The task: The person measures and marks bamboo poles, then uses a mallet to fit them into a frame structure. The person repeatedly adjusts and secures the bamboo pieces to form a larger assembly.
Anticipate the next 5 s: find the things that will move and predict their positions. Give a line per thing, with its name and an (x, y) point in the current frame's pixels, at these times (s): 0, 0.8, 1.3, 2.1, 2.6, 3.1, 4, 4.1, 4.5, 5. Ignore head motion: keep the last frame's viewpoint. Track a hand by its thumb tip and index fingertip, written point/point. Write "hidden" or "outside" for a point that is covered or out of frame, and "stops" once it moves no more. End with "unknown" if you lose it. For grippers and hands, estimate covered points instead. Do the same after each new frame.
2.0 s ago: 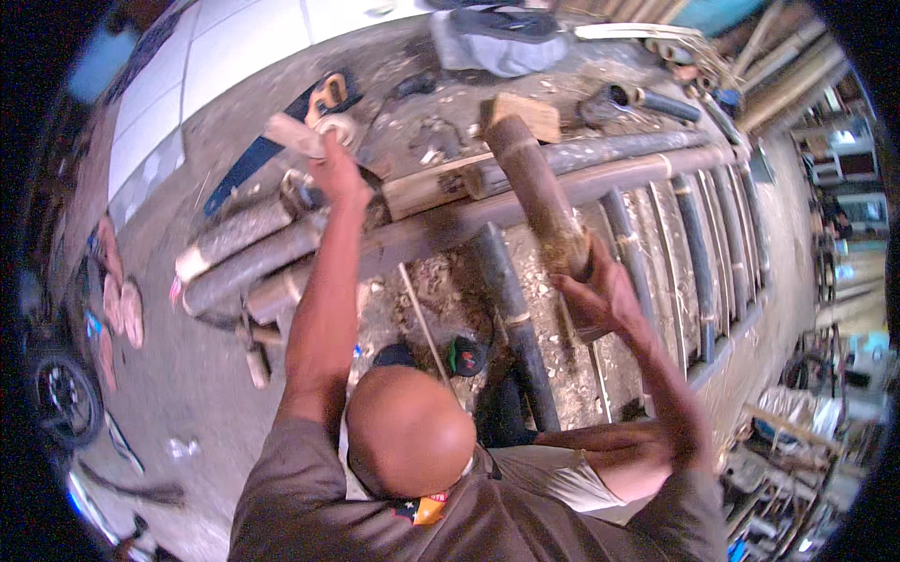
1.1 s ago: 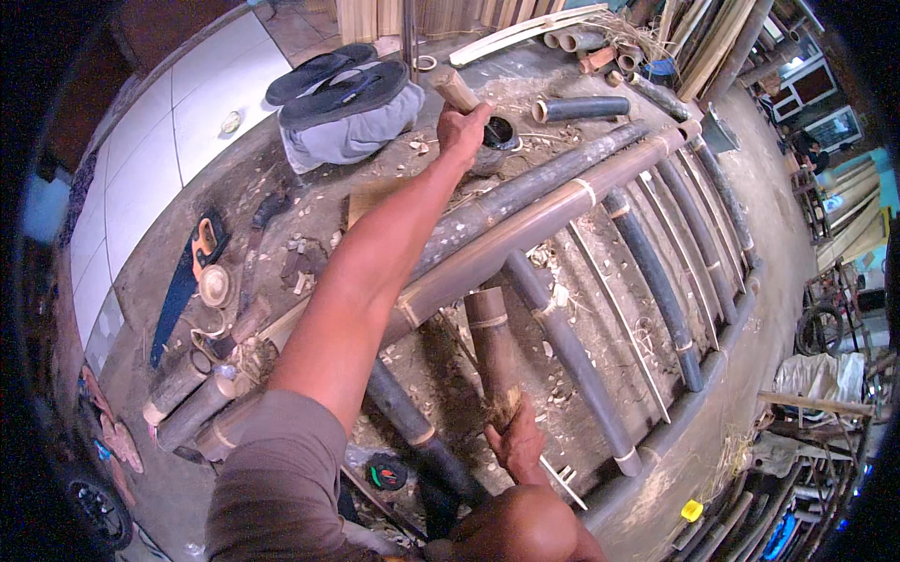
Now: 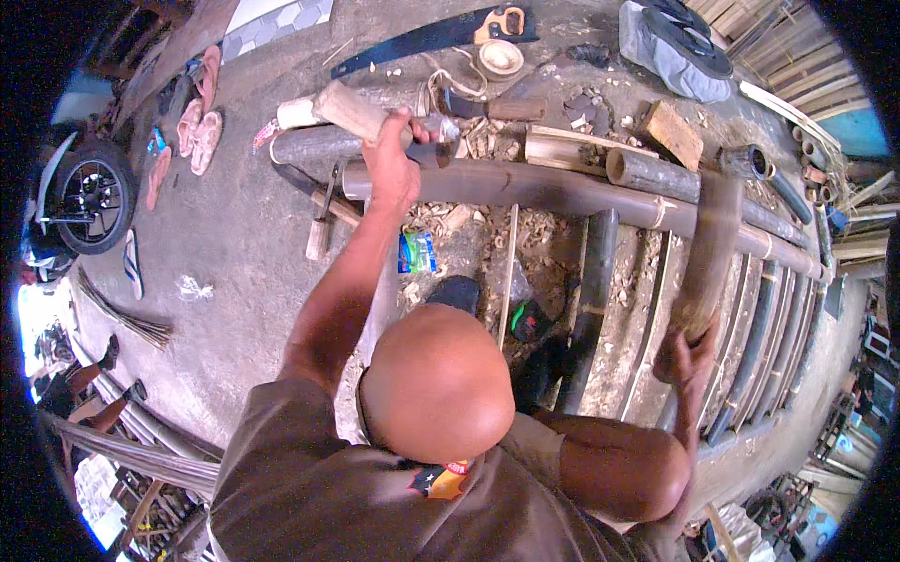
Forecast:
wooden-handled chisel: (377, 125) (391, 156) (407, 146) (416, 150) (432, 152) (413, 151) (417, 161) (428, 160) (476, 154) (484, 150)
thick bamboo mallet: (702, 278) (617, 204) (381, 19) (133, 61) hidden hidden (85, 103) (307, 152) (558, 78) (625, 115)
left hand: (405, 110)/(402, 117) (420, 146)/(417, 151) (439, 146)/(434, 145) (447, 150)/(445, 146) (448, 148)/(446, 146) (443, 150)/(442, 145) (438, 157)/(436, 144) (432, 158)/(426, 142) (483, 161)/(474, 151) (503, 164)/(490, 150)
right hand: (676, 327)/(703, 302) (622, 298)/(658, 237) (382, 98)/outside (269, 114)/(224, 56) (102, 129)/(115, 49) (139, 142)/(133, 76) (173, 129)/(161, 71) (307, 164)/(290, 95) (572, 156)/(614, 70) (610, 186)/(654, 128)

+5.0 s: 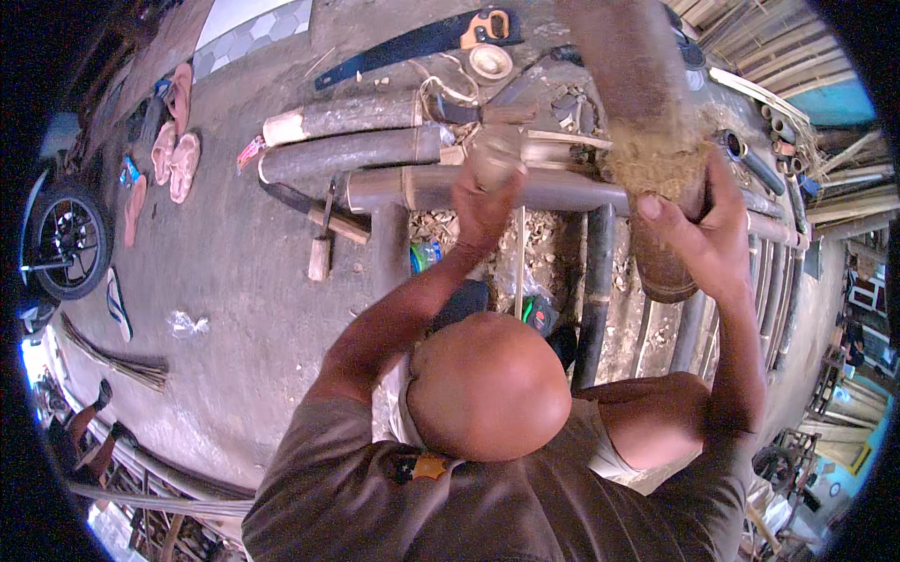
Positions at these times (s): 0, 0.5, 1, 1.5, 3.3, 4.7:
wooden-handled chisel: (492, 159) (401, 155) (418, 152) (436, 155) (713, 82) (590, 212)
thick bamboo mallet: (647, 133) (585, 136) (575, 35) outside (690, 295) (707, 295)
left hand: (512, 171)/(498, 158) (430, 142)/(426, 148) (453, 145)/(448, 150) (458, 148)/(455, 153) (729, 85)/(717, 87) (595, 229)/(596, 199)
right hand: (641, 198)/(667, 141) (601, 215)/(630, 140) (529, 91)/(573, 2) (330, 65)/outside (676, 306)/(682, 318) (690, 303)/(695, 305)

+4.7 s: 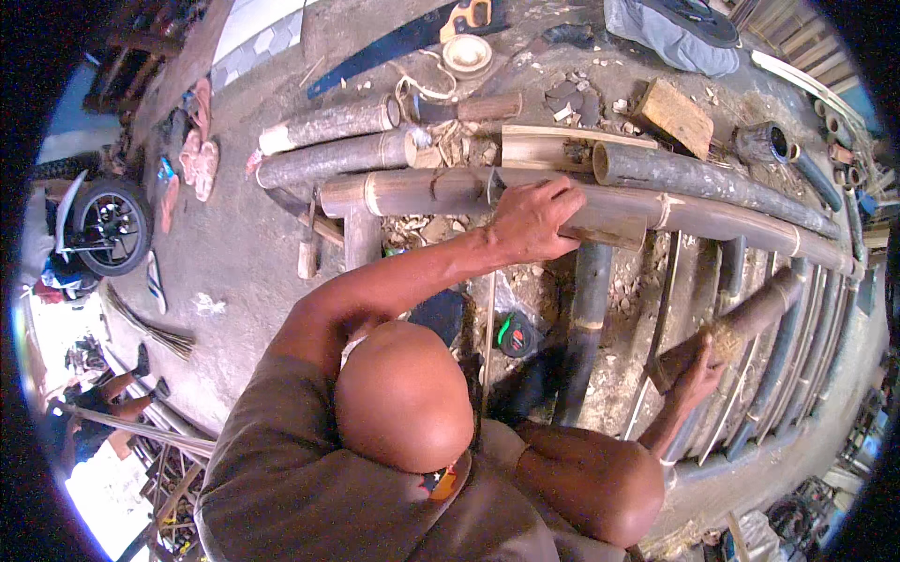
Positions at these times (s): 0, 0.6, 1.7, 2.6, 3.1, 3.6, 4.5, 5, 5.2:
wooden-handled chisel: (570, 219) (563, 200) (554, 196) (554, 180) (561, 180) (541, 173) (543, 192) (354, 168) (352, 173)
thick bamboo mallet: (731, 330) (742, 297) (709, 255) (724, 255) (634, 232) (724, 257) (672, 254) (601, 217) (531, 180)
left hand: (577, 240)/(576, 204) (565, 225)/(562, 190) (565, 218)/(556, 176) (561, 200)/(552, 169) (563, 201)/(557, 166) (544, 198)/(537, 163) (544, 199)/(532, 153) (371, 153)/(373, 156) (375, 160)/(378, 163)
right hand: (708, 338)/(717, 339) (696, 336)/(717, 322) (649, 327)/(704, 296) (647, 310)/(674, 282) (609, 289)/(645, 264) (667, 281)/(679, 267) (630, 306)/(674, 277) (567, 308)/(633, 233) (528, 300)/(593, 195)

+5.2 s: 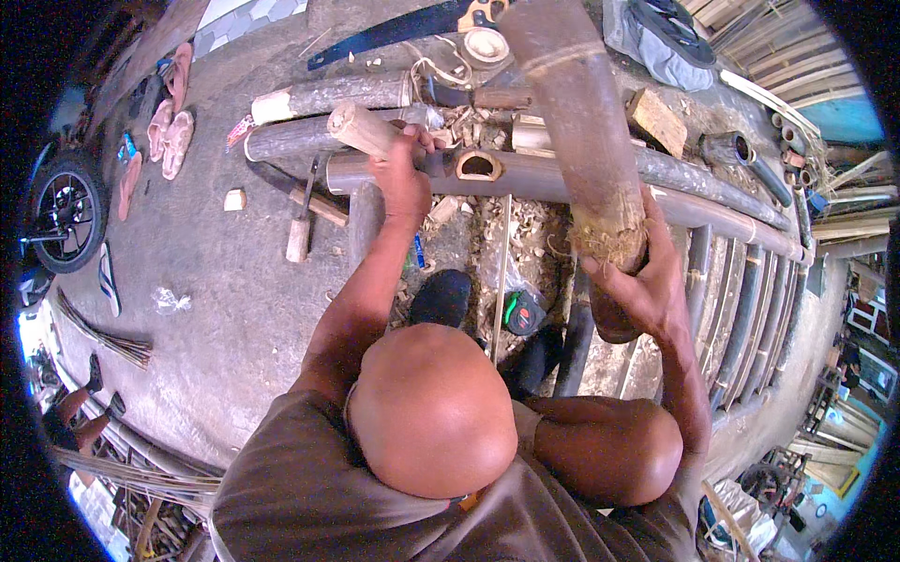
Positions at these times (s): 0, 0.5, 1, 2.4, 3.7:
wooden-handled chisel: (385, 140) (398, 147) (411, 164) (546, 167) (553, 171)
thick bamboo mallet: (591, 162) (541, 121) (421, 122) (580, 52) (635, 212)
left hand: (415, 129)/(414, 134) (432, 142)/(426, 141) (446, 145)/(428, 135) (563, 186)/(553, 154) (559, 185)/(556, 158)
right hand: (590, 262)/(634, 179) (562, 229)/(605, 110) (517, 167)/(459, 63) (579, 131)/(623, 20) (614, 254)/(651, 226)

